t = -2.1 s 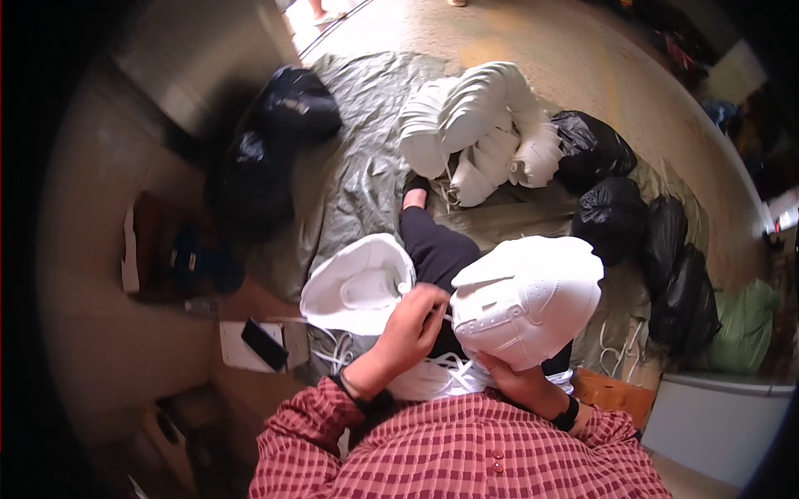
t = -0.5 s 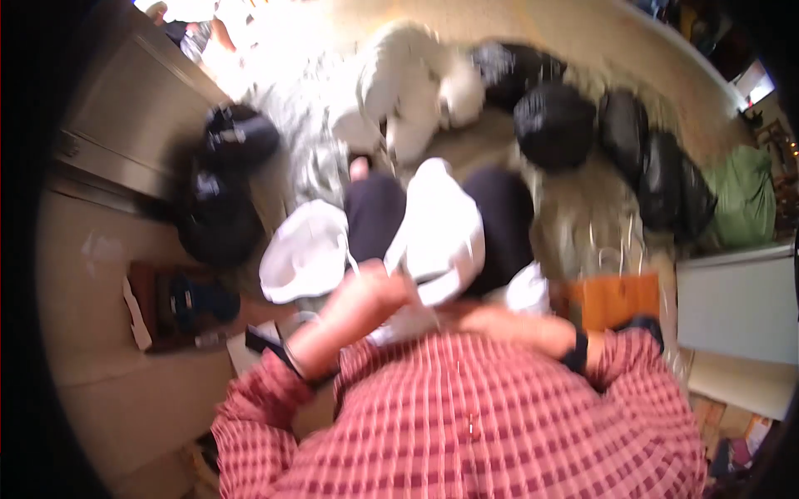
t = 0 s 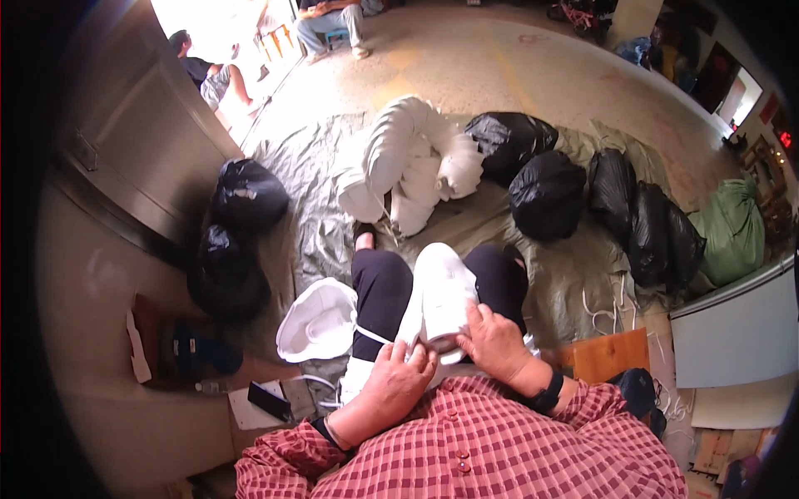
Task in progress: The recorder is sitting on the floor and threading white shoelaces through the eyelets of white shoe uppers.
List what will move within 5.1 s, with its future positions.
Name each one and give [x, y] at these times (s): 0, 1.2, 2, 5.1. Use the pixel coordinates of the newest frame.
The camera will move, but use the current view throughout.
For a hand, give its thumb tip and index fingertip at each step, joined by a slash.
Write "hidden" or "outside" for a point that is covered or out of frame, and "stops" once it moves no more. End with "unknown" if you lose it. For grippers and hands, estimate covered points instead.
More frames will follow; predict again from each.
white shoelace: [377, 337] [379, 339] [372, 337] [440, 271]
left hand: [421, 373]/[431, 350] [443, 362]/[438, 351] [418, 339]/[415, 324] [409, 325]/[416, 309]
right hand: [457, 338]/[469, 297] [459, 335]/[471, 297] [467, 346]/[474, 307] [474, 290]/[470, 283]

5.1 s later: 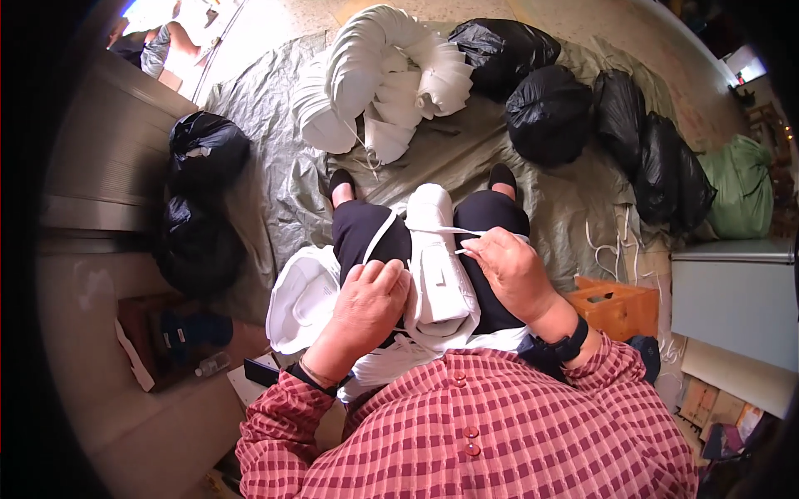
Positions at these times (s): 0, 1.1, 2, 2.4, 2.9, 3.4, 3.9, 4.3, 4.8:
white shoe upper: [438, 266] [435, 269] [438, 259] [445, 262] [443, 255] [433, 259] [434, 255] [432, 255] [428, 253]
white shoelace: [431, 230] [426, 233] [448, 225] [451, 226] [447, 231] [440, 230] [446, 231] [447, 231] [464, 229]
left hand: [398, 297]/[405, 277] [408, 260]/[406, 257] [443, 258]/[437, 251] [449, 259]/[436, 250] [438, 286]/[442, 266] [417, 276]/[401, 282] [410, 274]/[402, 276] [408, 275]/[405, 275] [420, 271]/[413, 272]
right hand: [475, 255]/[470, 246] [471, 254]/[462, 245] [459, 269]/[465, 240] [466, 253]/[466, 247] [465, 259]/[461, 240] [449, 285]/[434, 276] [449, 294]/[438, 281] [440, 291]/[434, 275] [431, 257]/[430, 248]

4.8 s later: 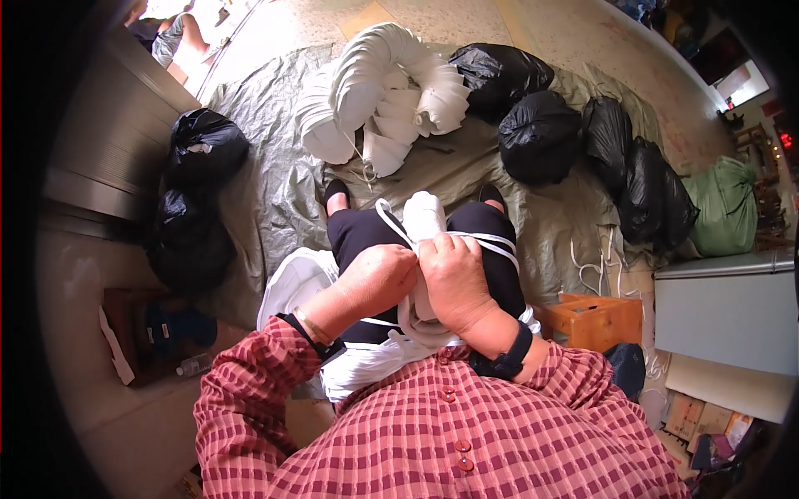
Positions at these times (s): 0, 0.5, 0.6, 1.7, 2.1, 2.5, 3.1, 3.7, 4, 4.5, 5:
white shoe upper: [424, 256] [429, 257] [427, 256] [434, 260] [426, 222] [426, 269] [425, 257] [431, 263] [432, 263] [429, 256] [430, 257]
white shoelace: [459, 235] [453, 235] [455, 233] [468, 236] [336, 274] [378, 207] [360, 281] [428, 296] [431, 298] [445, 283] [444, 289]
left hand: [416, 272]/[408, 275] [426, 264]/[429, 259] [415, 263]/[415, 263] [442, 259]/[451, 254] [446, 317]/[457, 312] [243, 50]/[256, 32] [268, 204]/[292, 181] [429, 317]/[431, 303] [435, 316]/[440, 298] [447, 299]/[451, 281] [445, 307]/[448, 289]
right hand: [427, 260]/[427, 251] [446, 330]/[431, 316] [443, 326]/[428, 317] [461, 275]/[463, 266] [392, 281]/[368, 238] [426, 285]/[411, 211] [430, 329]/[427, 320] [455, 254]/[452, 243] [449, 256]/[448, 245] [443, 245]/[444, 237] [440, 260]/[448, 244]

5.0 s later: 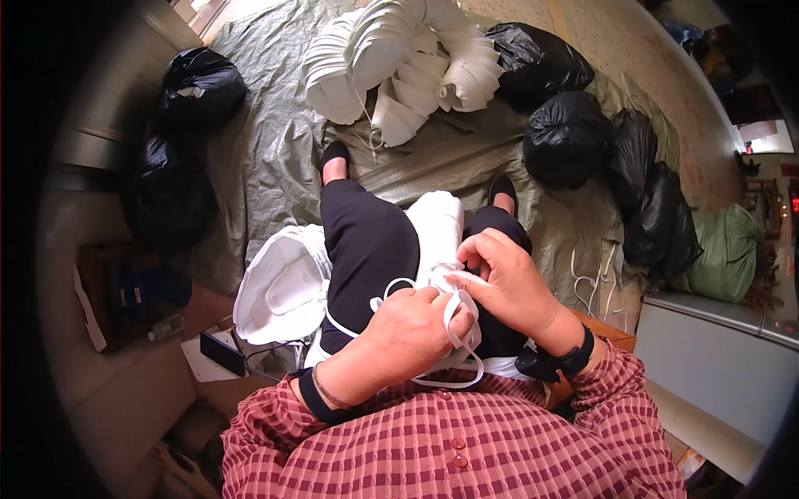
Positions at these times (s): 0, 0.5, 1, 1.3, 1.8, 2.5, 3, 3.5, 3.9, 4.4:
white shoe upper: [439, 264] [438, 264] [437, 265] [433, 277] [435, 225] [436, 279] stops
white shoelace: [454, 312] [446, 313] [442, 309] [396, 307] [492, 306] [430, 267] [433, 269] [437, 264] stops
left hand: [453, 332]/[459, 313] [448, 336]/[455, 320] [453, 336]/[458, 320] [398, 327]/[396, 324] [493, 332]/[517, 315] [229, 241]/[230, 260] [121, 196]/[134, 183] [397, 280]/[399, 277] [404, 273]/[403, 275] [404, 285]/[399, 275]
right hand: [454, 277]/[467, 260] [447, 270]/[463, 259] [457, 268]/[459, 263] [456, 231]/[464, 222] [448, 295]/[438, 280] [590, 267]/[592, 288] [666, 227]/[657, 220] [480, 277]/[477, 268] [472, 276]/[469, 268] [468, 303]/[475, 274]

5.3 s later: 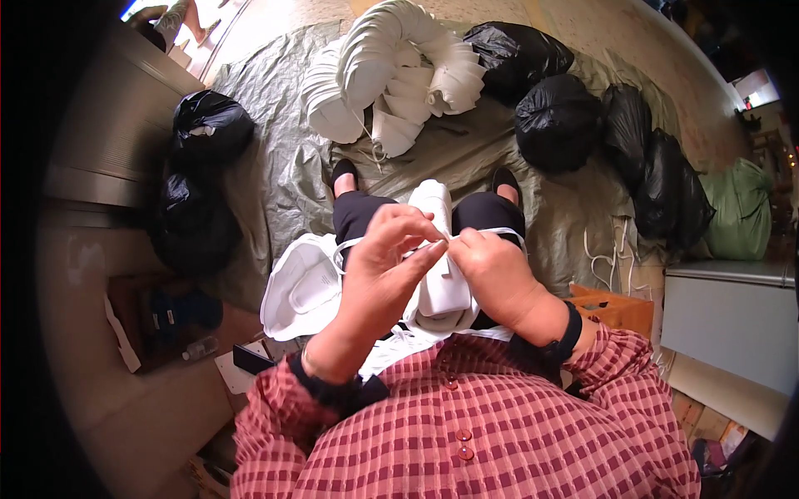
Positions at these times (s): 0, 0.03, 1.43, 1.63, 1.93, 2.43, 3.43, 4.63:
white shoelace: [447, 240] [445, 239] hidden [292, 321] [428, 257] [427, 257] [576, 240] [431, 262]
right hand: [461, 259]/[452, 246] [459, 257]/[450, 246] [430, 280]/[417, 220] [423, 308]/[415, 297] [436, 320]/[423, 309] [436, 359]/[433, 355] [736, 210]/[735, 204] [476, 263]/[475, 258]

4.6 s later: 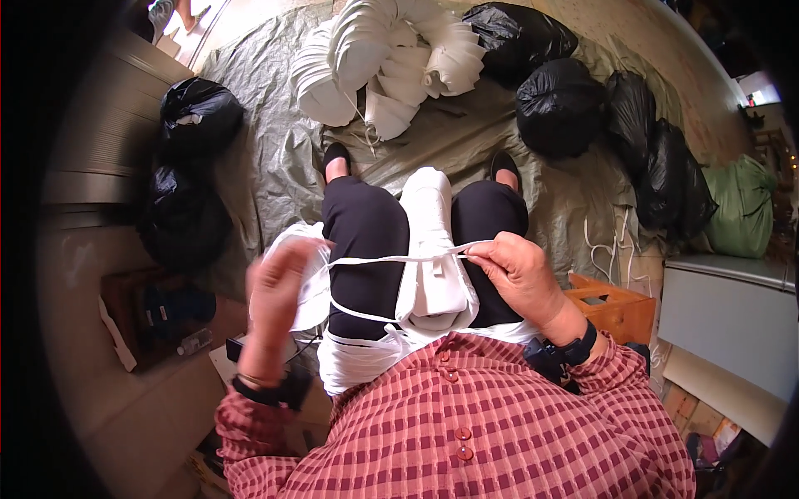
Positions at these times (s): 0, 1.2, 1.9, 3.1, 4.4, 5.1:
white shoelace: [427, 257] [428, 253] [439, 242] [457, 227] [447, 233] [451, 246]
left hand: [303, 250]/[315, 243] [411, 282]/[398, 267] [406, 276]/[409, 269] [420, 280]/[419, 275] [448, 89]/[442, 101] [395, 166]/[391, 163]
right hand: [476, 258]/[475, 253] [463, 285]/[473, 251] [466, 268]/[452, 251] [458, 273]/[458, 257] [481, 276]/[469, 258] [458, 271]/[445, 257]

